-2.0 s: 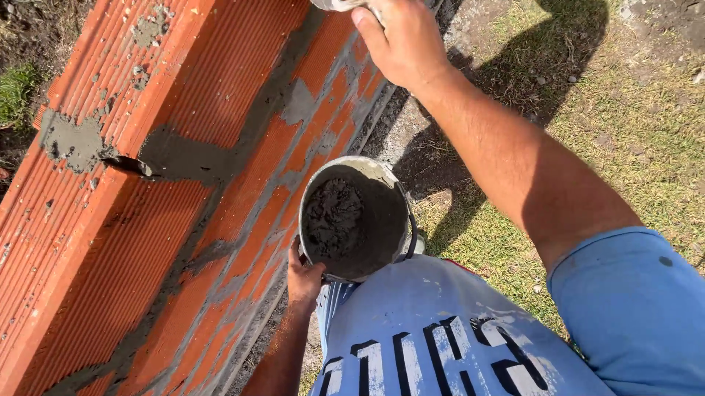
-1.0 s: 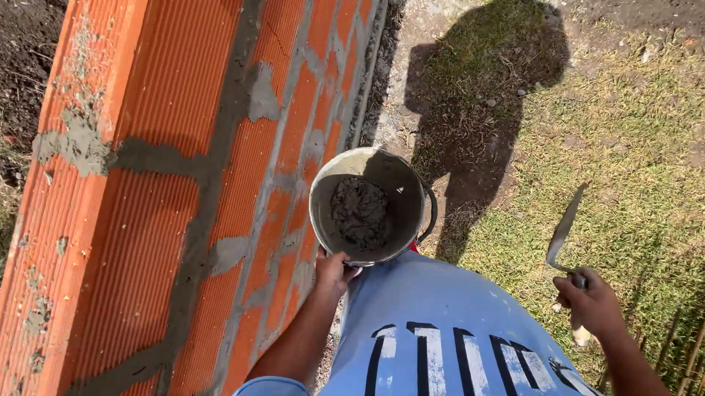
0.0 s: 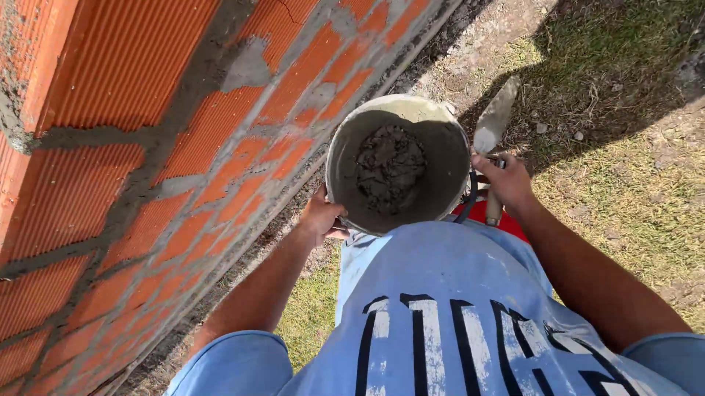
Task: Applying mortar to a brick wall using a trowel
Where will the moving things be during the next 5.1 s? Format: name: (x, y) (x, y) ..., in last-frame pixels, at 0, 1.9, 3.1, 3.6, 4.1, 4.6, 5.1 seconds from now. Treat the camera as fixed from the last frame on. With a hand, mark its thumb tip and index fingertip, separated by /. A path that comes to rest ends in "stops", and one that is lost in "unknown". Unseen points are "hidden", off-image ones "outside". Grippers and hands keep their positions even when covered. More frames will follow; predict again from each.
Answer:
gray mortar bucket: (399, 165) (298, 247) (226, 349) (225, 325) (240, 294) (218, 291) (212, 291)
trowel with wooden handle: (489, 143) hidden (237, 349) (217, 344) (193, 329) (114, 311) (128, 323)
left hand: (347, 214)/(331, 184) (267, 280)/(258, 244) (185, 356)/(193, 318) (186, 341)/(193, 304) (209, 323)/(204, 290) (186, 313)/(191, 284) (176, 310)/(185, 278)
right hand: (474, 159)/(495, 162) (487, 258)/(490, 248) (241, 361)/(259, 355) (221, 362)/(233, 370) (199, 353)/(205, 348) (115, 325)/(121, 306) (101, 287)/(109, 296)

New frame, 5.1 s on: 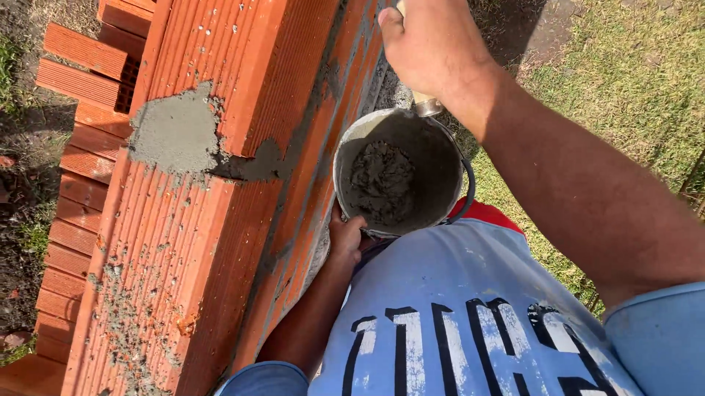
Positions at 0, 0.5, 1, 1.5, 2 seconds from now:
gray mortar bucket: (398, 172) (405, 173) (392, 185) (400, 181) (396, 180)
trowel with wooden handle: (419, 93) (392, 70) (411, 100) (384, 72) (410, 78)
right hand: (382, 9)/(402, 14) (416, 72)/(416, 85) (386, 25)/(391, 46) (396, 81)/(396, 70) (375, 14)/(387, 39)

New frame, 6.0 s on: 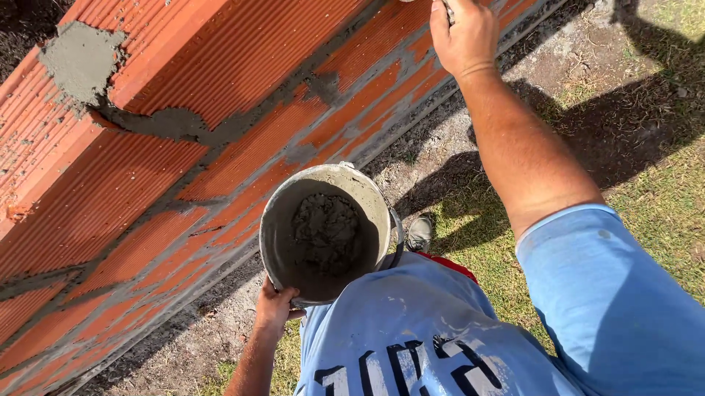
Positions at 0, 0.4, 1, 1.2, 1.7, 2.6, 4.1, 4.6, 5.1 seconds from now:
gray mortar bucket: (326, 233) (326, 234) (346, 209) (356, 216) (348, 219) (297, 271) (263, 303) (273, 322) (273, 322)
trowel with wooden handle: (443, 9) outside (402, 223) (391, 231) (382, 243) (316, 297) (293, 308) (326, 328) (314, 296)
left hand: (296, 293)/(287, 276) (296, 293)/(289, 281) (318, 262)/(312, 242) (324, 264)/(306, 234) (303, 273)/(294, 242) (242, 287)/(241, 264) (213, 336)/(204, 281) (214, 347)/(217, 292) (216, 347)/(219, 294)
right hand: (437, 3)/outside outside (415, 217)/(418, 217) (423, 183)/(430, 181) (395, 221)/(415, 213) (347, 285)/(355, 292) (291, 330)/(306, 334) (333, 338)/(344, 348) (321, 324)/(342, 320)

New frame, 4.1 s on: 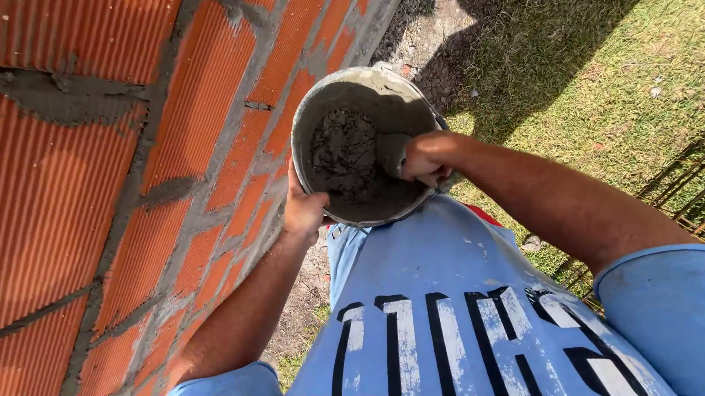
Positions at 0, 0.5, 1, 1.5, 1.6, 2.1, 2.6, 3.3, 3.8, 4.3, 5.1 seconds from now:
gray mortar bucket: (368, 146) (387, 163) (387, 164) (384, 164) (380, 166) (349, 165) (319, 175) (299, 194) (306, 177) (311, 162) (336, 149)
trowel with wooden handle: (397, 156) (446, 154) (415, 133) (385, 112) (379, 113) (378, 71) outside outside outside outside (365, 90)
left hand: (330, 199)/(291, 153) (335, 213)/(310, 162) (337, 214)/(314, 162) (332, 219)/(310, 166) (331, 222)/(307, 169) (320, 223)/(278, 182) (279, 225)/(261, 188) (260, 237)/(245, 209) (267, 226)/(262, 202) (270, 210)/(262, 182) (302, 197)/(277, 165)
right hand: (405, 178)/(421, 180) (462, 156)/(477, 165) (438, 154)/(457, 145) (412, 119)/(424, 104) (409, 116)/(423, 102) (406, 93)/(425, 88) outside (304, 4)/(300, 34) outside/(311, 11) outside (399, 114)/(402, 126)

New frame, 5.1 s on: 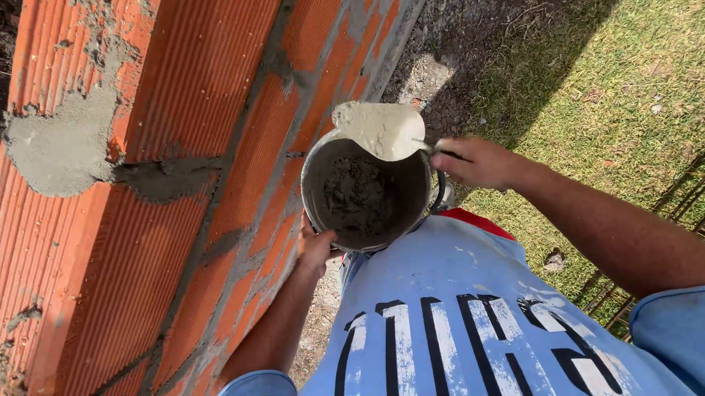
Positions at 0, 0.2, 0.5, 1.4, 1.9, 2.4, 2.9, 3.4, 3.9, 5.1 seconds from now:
gray mortar bucket: (367, 188) (380, 179) (401, 179) (399, 174) (400, 174) (376, 203) (362, 203) (367, 188) (361, 190) (360, 191)
trowel with wooden handle: (399, 135) (434, 151) (423, 144) (417, 112) outside outside outside outside outside outside
left hand: (339, 237)/(311, 207) (352, 236)/(318, 205) (359, 241)/(334, 200) (362, 237)/(328, 204) (360, 238)/(327, 201) (353, 264)/(321, 232) (341, 266)/(305, 232) (342, 250)/(306, 220) (335, 253)/(297, 227) (334, 255)/(300, 225)
right hand: (434, 157)/(435, 165) (460, 167)/(468, 170) (458, 162)/(458, 142) (449, 116)/(463, 102) outside outside outside outside outside outside

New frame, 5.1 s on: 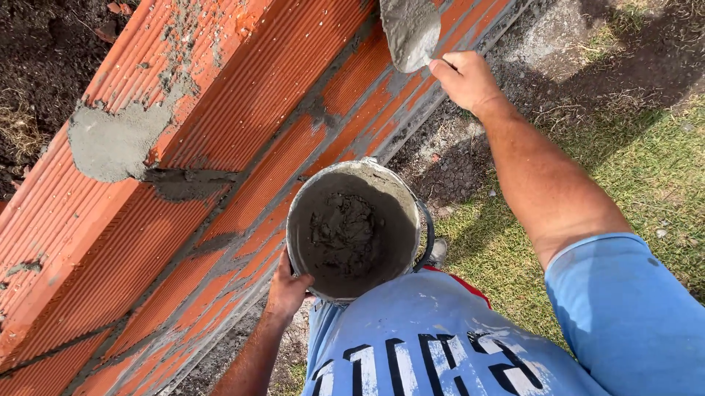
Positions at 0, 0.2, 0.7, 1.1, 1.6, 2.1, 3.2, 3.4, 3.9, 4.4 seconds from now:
gray mortar bucket: (354, 230) (359, 232) (355, 233) (375, 213) (368, 202) (367, 200) (343, 234) (351, 232) (345, 235) (409, 215)
trowel with wooden handle: (419, 46) (429, 45) (455, 41) hidden hidden hidden (435, 32) (433, 56) (429, 104) (454, 223)
left hand: (311, 282)/(289, 244) (314, 281)/(295, 245) (314, 280)/(293, 247) (326, 258)/(308, 226) (322, 251)/(301, 219) (326, 251)/(306, 219) (306, 285)/(291, 252) (308, 282)/(291, 247) (304, 282)/(291, 252) (355, 246)/(343, 205)
right hand: (430, 59)/(444, 79) (435, 17)/(445, 32) (482, 49)/(495, 73) (493, 39)/(509, 64) (490, 49)/(509, 73) (494, 55)/(518, 80) (445, 40)/(460, 61) outside/(444, 11) (446, 119)/(449, 123) (470, 253)/(484, 242)

